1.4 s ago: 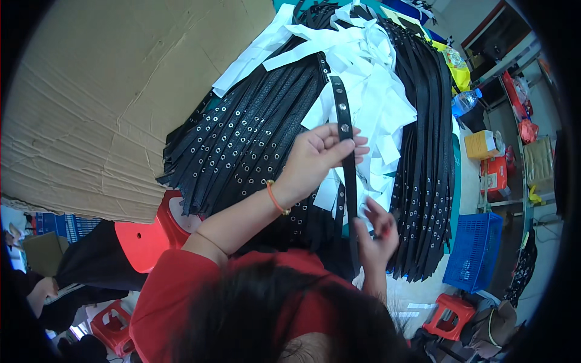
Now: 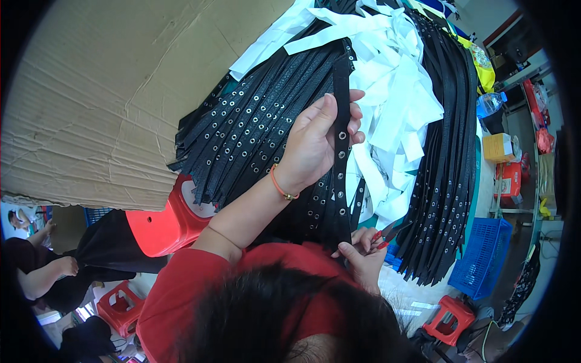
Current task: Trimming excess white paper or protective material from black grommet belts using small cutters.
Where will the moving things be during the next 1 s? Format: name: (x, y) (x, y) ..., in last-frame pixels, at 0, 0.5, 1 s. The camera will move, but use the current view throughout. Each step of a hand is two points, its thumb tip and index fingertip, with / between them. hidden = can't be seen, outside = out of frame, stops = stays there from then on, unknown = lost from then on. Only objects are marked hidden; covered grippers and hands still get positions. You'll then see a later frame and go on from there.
black belt with metal grommets: (341, 154) (346, 166) (354, 169)
left hand: (327, 92)/(358, 94) (327, 97)/(355, 98) (338, 110)/(362, 108)
right hand: (341, 246)/(363, 246) (346, 244)/(364, 248) (355, 235)/(371, 239)

